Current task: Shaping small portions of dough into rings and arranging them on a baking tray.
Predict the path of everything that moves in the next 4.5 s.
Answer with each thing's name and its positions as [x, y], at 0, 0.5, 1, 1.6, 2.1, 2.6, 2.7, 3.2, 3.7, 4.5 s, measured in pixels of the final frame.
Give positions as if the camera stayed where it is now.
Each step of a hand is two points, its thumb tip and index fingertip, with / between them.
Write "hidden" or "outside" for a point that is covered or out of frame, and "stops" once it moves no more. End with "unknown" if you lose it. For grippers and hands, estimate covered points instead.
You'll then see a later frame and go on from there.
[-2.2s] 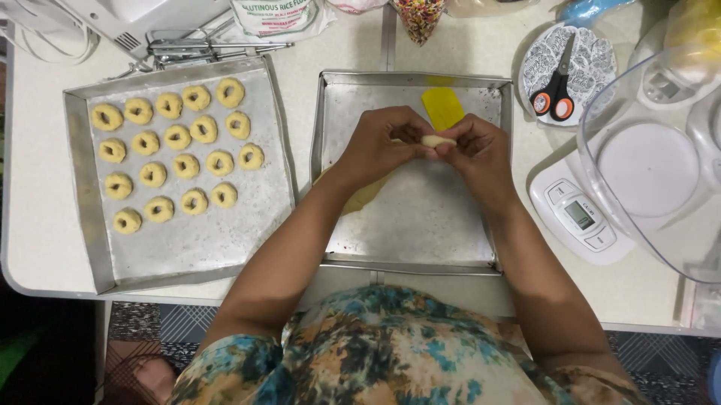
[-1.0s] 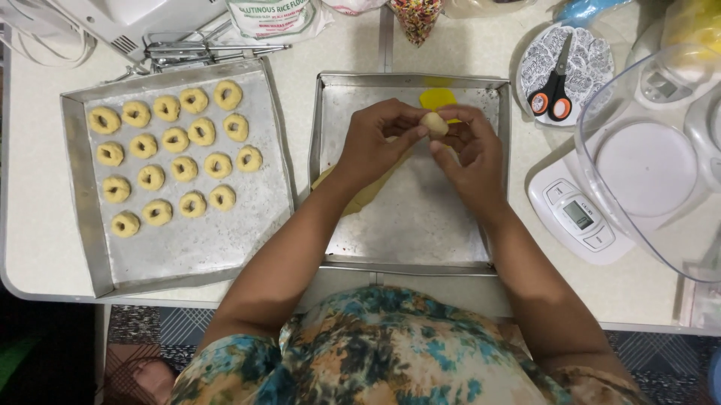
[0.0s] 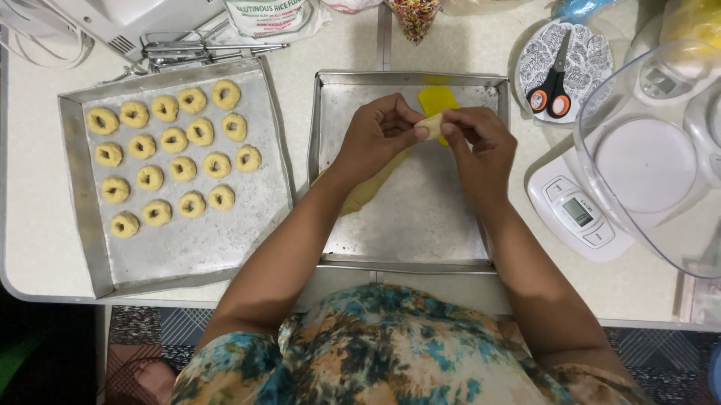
left hand: [430, 132]/[425, 122] [441, 145]/[431, 121] [432, 134]/[432, 132] [427, 130]/[422, 129] [430, 129]/[427, 118] [425, 132]/[421, 129] [425, 130]/[418, 125] [431, 134]/[433, 116] [422, 130]/[424, 124] [425, 131]/[429, 120]
right hand: [442, 124]/[446, 110] [440, 128]/[432, 118] [440, 125]/[439, 130] [424, 136]/[436, 110] [427, 135]/[448, 120] [442, 122]/[448, 124] [444, 121]/[446, 122] [422, 140]/[433, 122] [419, 144]/[431, 117] [422, 138]/[433, 122]

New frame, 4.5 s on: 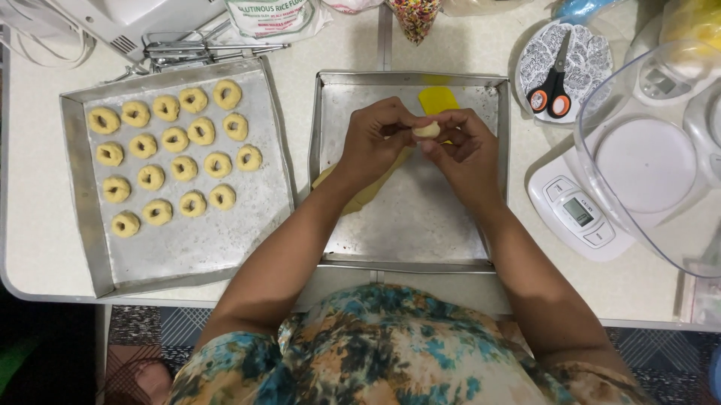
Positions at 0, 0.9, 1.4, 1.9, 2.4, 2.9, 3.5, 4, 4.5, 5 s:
small pale yellow dough piece: [427, 130] [437, 126] [436, 124] [432, 129] [436, 131] [435, 130] [443, 131] [438, 137] [433, 124] [441, 125]
left hand: [425, 131]/[429, 120] [439, 143]/[435, 118] [438, 133]/[436, 107] [431, 134]/[427, 123] [439, 133]/[435, 122] [429, 130]/[427, 110] [441, 141]/[440, 111] [432, 141]/[429, 132] [434, 134]/[431, 106] [431, 131]/[434, 117]
right hand: [422, 138]/[434, 122] [443, 124]/[450, 119] [448, 123]/[448, 113] [428, 136]/[435, 108] [442, 129]/[442, 118] [446, 124]/[442, 112] [441, 129]/[435, 117] [445, 128]/[448, 124] [428, 135]/[435, 109] [441, 126]/[438, 111]

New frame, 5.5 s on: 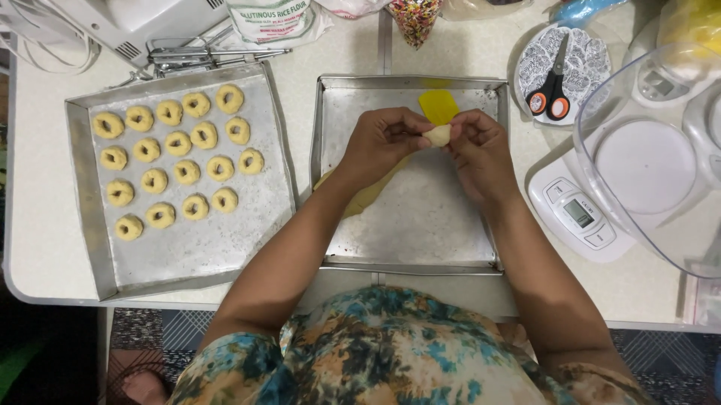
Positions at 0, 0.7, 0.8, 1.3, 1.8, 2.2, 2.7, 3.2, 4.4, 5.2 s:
left hand: [432, 140]/[431, 128] [430, 134]/[433, 118] [427, 133]/[431, 120] [439, 140]/[440, 112] [429, 128]/[427, 110] [432, 130]/[430, 121] [427, 128]/[428, 119] [427, 130]/[431, 118] [431, 123]/[431, 112] [434, 122]/[438, 113]
right hand: [448, 123]/[446, 123] [430, 135]/[436, 120] [428, 137]/[436, 119] [443, 125]/[443, 114] [438, 127]/[440, 114] [429, 135]/[431, 118] [427, 139]/[435, 123] [434, 134]/[443, 123] [437, 126]/[442, 110] [444, 118]/[449, 110]

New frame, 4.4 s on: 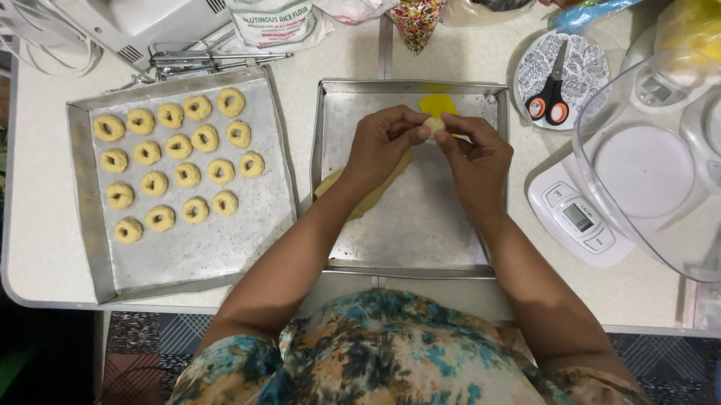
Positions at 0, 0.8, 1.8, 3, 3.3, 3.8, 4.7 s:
left hand: [432, 128]/[432, 117] [434, 126]/[439, 118] [439, 132]/[438, 125] [435, 140]/[434, 138] stops
right hand: [437, 130]/[443, 114] [445, 122]/[449, 115] [433, 137]/[443, 111] [427, 143]/[430, 121] [429, 140]/[428, 115] [432, 133]/[431, 114] [444, 125]/[430, 135]

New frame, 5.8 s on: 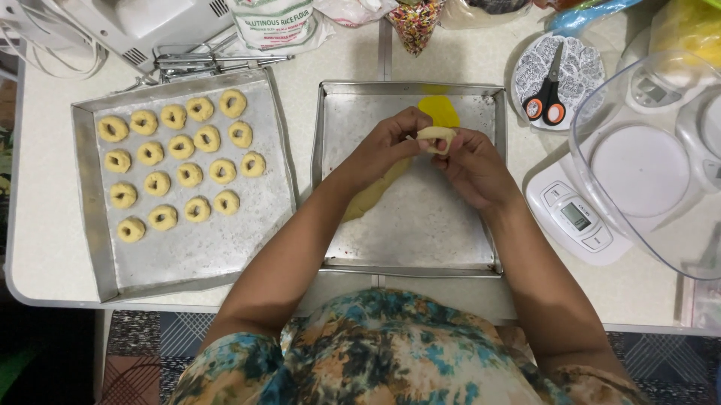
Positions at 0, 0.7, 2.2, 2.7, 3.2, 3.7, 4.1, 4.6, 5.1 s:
left hand: [432, 139]/[439, 141] [431, 137]/[432, 141] [429, 128]/[431, 137] [431, 125]/[436, 138] [436, 137]/[434, 142] [440, 140]/[441, 138] [433, 127]/[436, 135] [437, 145]/[434, 146] [436, 137]/[440, 141]
right hand: [450, 133]/[441, 148] [441, 130]/[435, 132] [432, 130]/[426, 122] [447, 127]/[431, 128] [437, 134]/[442, 125] [442, 134]/[442, 129] [452, 120]/[438, 117] [437, 135]/[443, 125] [434, 133]/[447, 118]

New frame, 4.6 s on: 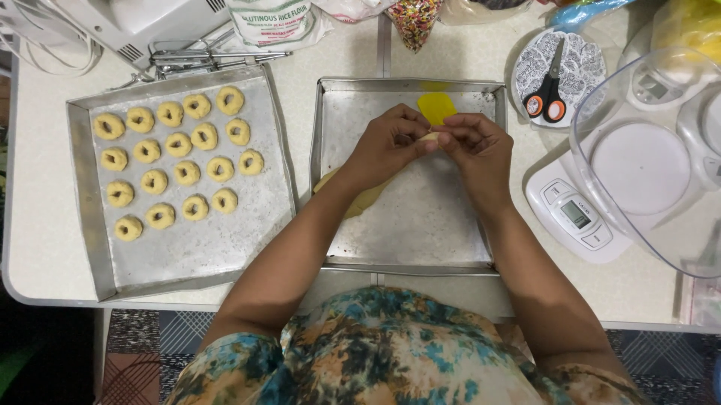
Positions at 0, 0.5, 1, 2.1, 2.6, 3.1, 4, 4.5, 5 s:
left hand: [437, 143]/[434, 143] [436, 135]/[440, 139] [433, 133]/[439, 146] [427, 118]/[435, 144] [431, 123]/[435, 145] [434, 128]/[435, 151] [417, 113]/[423, 141] [414, 113]/[426, 136] [427, 125]/[435, 140]
right hand: [437, 133]/[443, 123] [434, 131]/[448, 115] [444, 132]/[456, 133] [445, 126]/[431, 119] [434, 136]/[433, 120] [441, 127]/[434, 119] [443, 126]/[439, 116] [444, 131]/[430, 114] [447, 129]/[434, 110]

